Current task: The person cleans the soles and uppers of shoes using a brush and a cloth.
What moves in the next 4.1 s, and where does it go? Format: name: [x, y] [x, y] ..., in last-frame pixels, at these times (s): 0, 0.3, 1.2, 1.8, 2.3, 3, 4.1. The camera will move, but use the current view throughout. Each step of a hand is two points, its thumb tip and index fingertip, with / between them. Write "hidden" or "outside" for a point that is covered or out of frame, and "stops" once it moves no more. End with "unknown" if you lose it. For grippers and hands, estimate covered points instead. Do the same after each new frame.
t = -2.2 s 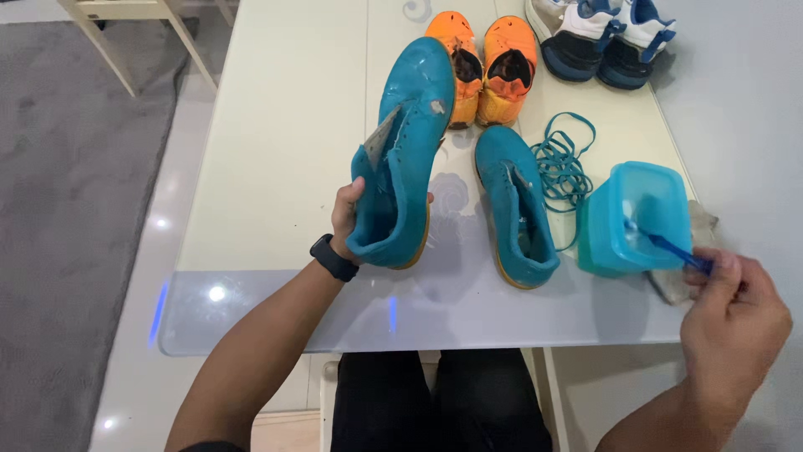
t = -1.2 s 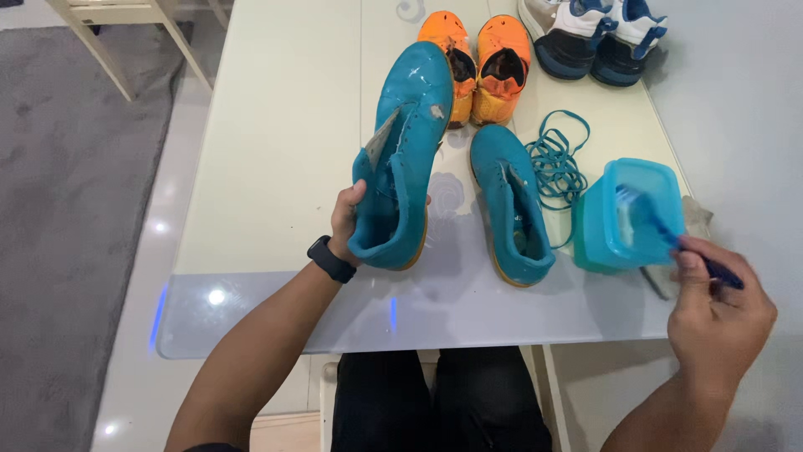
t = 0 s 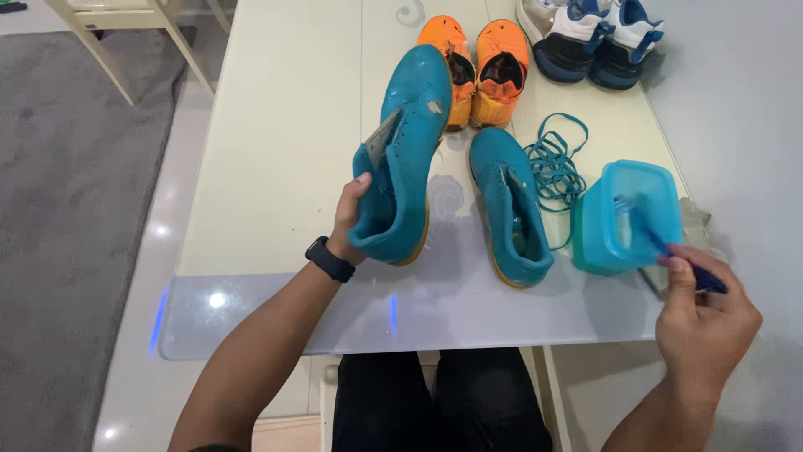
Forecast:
teal shoe with yellow sole and white patch: [400, 158] [413, 172] [391, 184] [371, 174] [383, 182] [391, 190] [406, 188]
blue toothbrush: [665, 247] [713, 249] [495, 236] [473, 159] [439, 211] [451, 192] [471, 153]
teal shoe with yellow sole: [509, 207] [509, 207] [509, 207] [528, 195] [510, 176] stops
left hand: [369, 179]/[397, 162] [386, 198]/[401, 186] [389, 209]/[413, 200] [350, 190]/[390, 191] [363, 195]/[390, 194] [374, 188]/[399, 182] [388, 210]/[395, 194]
right hand: [680, 263]/[669, 257] [743, 277]/[734, 271] [521, 279]/[517, 255] [487, 201]/[487, 184] [453, 225]/[441, 211] [467, 205]/[457, 192] [495, 166]/[483, 151]

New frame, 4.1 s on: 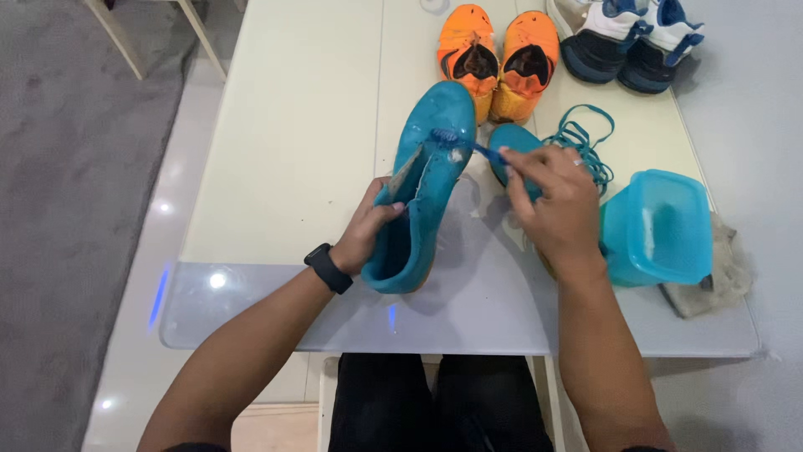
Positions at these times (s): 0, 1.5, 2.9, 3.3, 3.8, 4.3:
teal shoe with yellow sole and white patch: [420, 186] [436, 202] [434, 194] [415, 191] [406, 189] [409, 180]
blue toothbrush: [493, 154] [504, 155] [533, 133] [532, 139] [493, 160] [489, 172]
left hand: [400, 209]/[408, 192] [423, 236]/[413, 198] [408, 215]/[418, 183] [379, 217]/[391, 204] [371, 198]/[379, 212] [401, 205]/[400, 176]
right hand: [517, 170]/[506, 153] [525, 170]/[517, 157] [553, 155]/[541, 139] [545, 161]/[536, 144] [515, 174]/[504, 159] [509, 183]/[498, 171]

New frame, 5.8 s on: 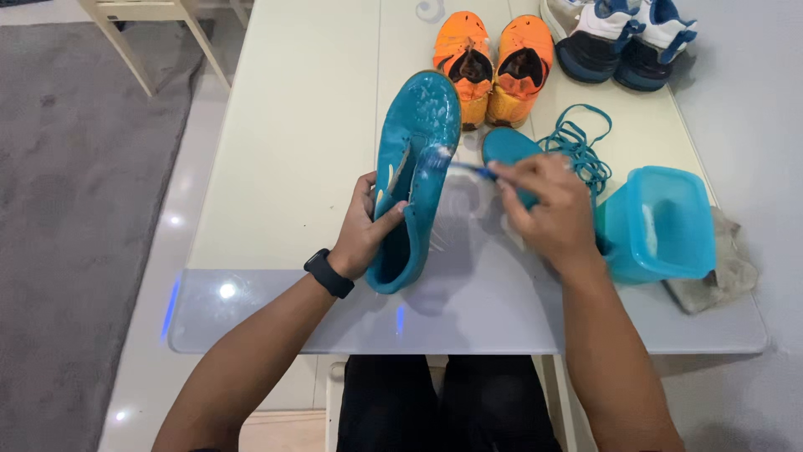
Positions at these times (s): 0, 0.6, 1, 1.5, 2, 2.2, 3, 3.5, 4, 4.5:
teal shoe with yellow sole and white patch: [415, 180] [409, 178] [408, 179] [406, 184] [398, 199] [391, 200] [387, 197] [384, 194] [383, 191] [387, 181]
blue toothbrush: [481, 171] [466, 185] [468, 176] [479, 170] [480, 167] [483, 161] [447, 196] [448, 194] [463, 170] [460, 182]
left hand: [404, 210]/[393, 179] [393, 200]/[393, 179] [391, 199]/[394, 180] [382, 191]/[399, 188] [402, 187]/[415, 208] [382, 184]/[415, 211] [369, 197]/[432, 201] [368, 201]/[429, 196] [359, 204]/[422, 194] [374, 194]/[419, 188]
right hand: [504, 183]/[492, 171] [482, 195]/[472, 184] [484, 193]/[474, 182] [499, 180]/[489, 166] [493, 183]/[485, 168] [496, 180]/[488, 164] [467, 203]/[457, 192] [464, 209]/[451, 196] [481, 187]/[469, 171] [478, 195]/[464, 180]

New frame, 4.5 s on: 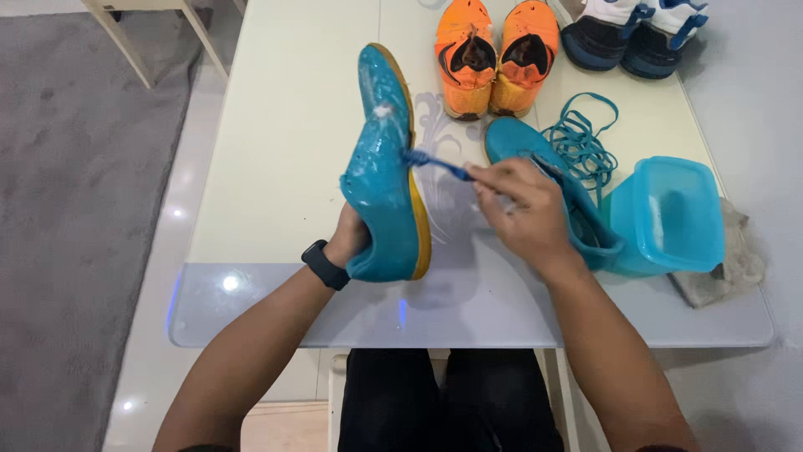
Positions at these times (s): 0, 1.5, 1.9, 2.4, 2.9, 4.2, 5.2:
teal shoe with yellow sole and white patch: [386, 173] [409, 168] [408, 173] [406, 178] [404, 179] [414, 167] [391, 167]
blue toothbrush: [460, 173] [469, 173] [458, 183] [454, 183] [451, 189] [475, 169] [452, 185]
left hand: [373, 186]/[419, 180] [404, 205]/[393, 172] [396, 198]/[398, 179] [402, 182]/[414, 169] [389, 185]/[409, 182] [396, 172]/[417, 182] [375, 178]/[397, 179]
right hand: [479, 187]/[465, 172] [496, 184]/[480, 172] [477, 197]/[461, 185] [474, 198]/[458, 186] [470, 202]/[455, 191] [494, 178]/[482, 168] [468, 201]/[454, 189]

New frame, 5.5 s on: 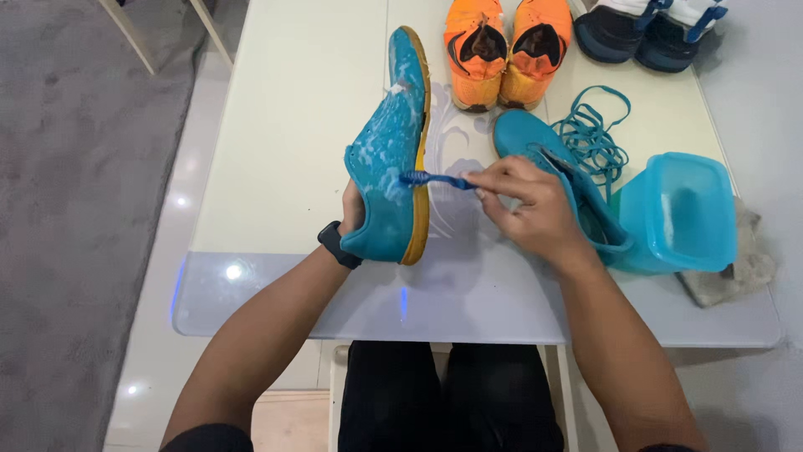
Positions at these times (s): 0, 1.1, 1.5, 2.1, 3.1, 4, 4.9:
teal shoe with yellow sole and white patch: [390, 156] [385, 150] [394, 151] [402, 154] [413, 152] [425, 145] [444, 162]
blue toothbrush: [460, 183] [461, 189] [456, 211] [457, 207] [475, 167] [493, 153] [503, 139]
left hand: [381, 163]/[403, 161] [376, 153]/[401, 164] [381, 152]/[405, 166] [383, 155]/[407, 176] [393, 158]/[412, 162] [420, 181]/[403, 146] [442, 199]/[415, 150]
right hand: [476, 199]/[461, 187] [479, 202]/[464, 193] [472, 210]/[459, 205] [471, 206]/[460, 200] [491, 182]/[478, 171] [519, 168]/[504, 151] [532, 158]/[517, 144]

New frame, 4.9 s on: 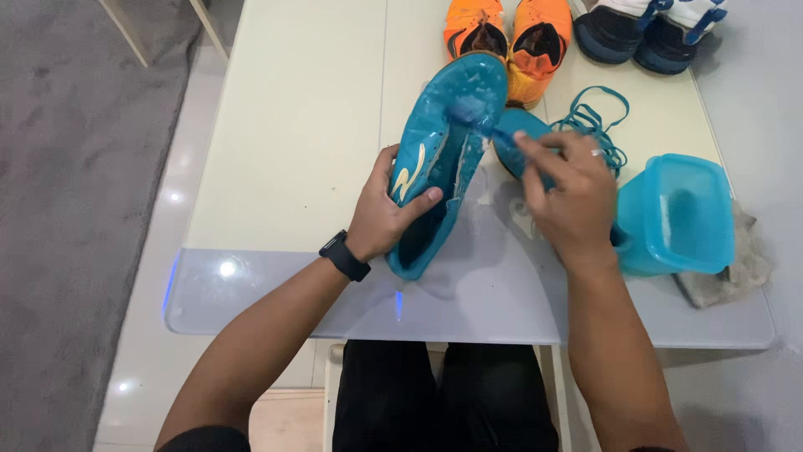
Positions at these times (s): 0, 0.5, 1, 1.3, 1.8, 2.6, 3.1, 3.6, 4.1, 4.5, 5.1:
teal shoe with yellow sole and white patch: [444, 161] [453, 168] [454, 173] [456, 175] [449, 170] [445, 168] [434, 164] [421, 161] [416, 168] [410, 169] [405, 168]
blue toothbrush: [504, 138] [553, 108] [531, 123] [529, 123] [512, 136] [550, 124] [551, 115] [524, 130] [499, 146] [494, 149] [475, 163]
left hand: [442, 198]/[415, 148] [448, 206]/[422, 154] [452, 210]/[424, 159] [455, 212]/[427, 159] [445, 204]/[420, 158] [414, 184]/[429, 164] [405, 160]/[448, 166] [380, 143]/[414, 175] [395, 168]/[449, 187] [392, 165]/[459, 179] [402, 161]/[461, 191]
right hand: [533, 158]/[518, 143] [572, 141]/[555, 119] [558, 146]/[545, 126] [557, 148]/[540, 128] [544, 158]/[526, 141] [566, 146]/[556, 129] [568, 142]/[556, 124] [545, 152]/[536, 136] [521, 159]/[512, 144] [512, 166]/[498, 151] [494, 185]/[483, 173]

